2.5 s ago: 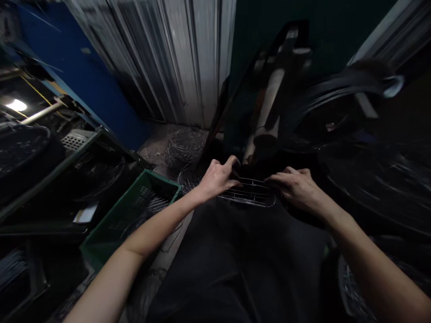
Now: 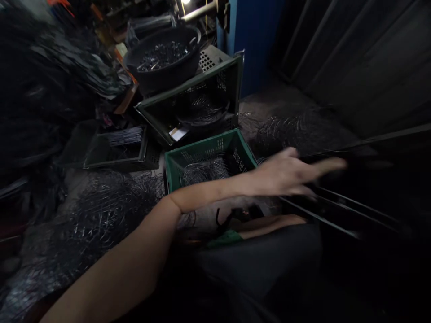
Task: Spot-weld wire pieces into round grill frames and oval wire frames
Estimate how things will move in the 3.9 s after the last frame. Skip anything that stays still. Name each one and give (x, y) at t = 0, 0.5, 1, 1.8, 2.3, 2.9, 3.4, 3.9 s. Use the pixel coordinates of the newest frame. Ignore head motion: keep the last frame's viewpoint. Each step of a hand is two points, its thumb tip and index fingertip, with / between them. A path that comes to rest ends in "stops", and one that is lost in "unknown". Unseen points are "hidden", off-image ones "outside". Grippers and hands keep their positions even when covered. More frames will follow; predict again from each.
oval wire frame: (340, 206) (213, 169) hidden hidden hidden hidden hidden hidden
left hand: (294, 186)/(307, 161) (228, 174)/(231, 169) (318, 204)/(313, 191) (359, 298)/(354, 279) (360, 295)/(355, 280) outside unknown

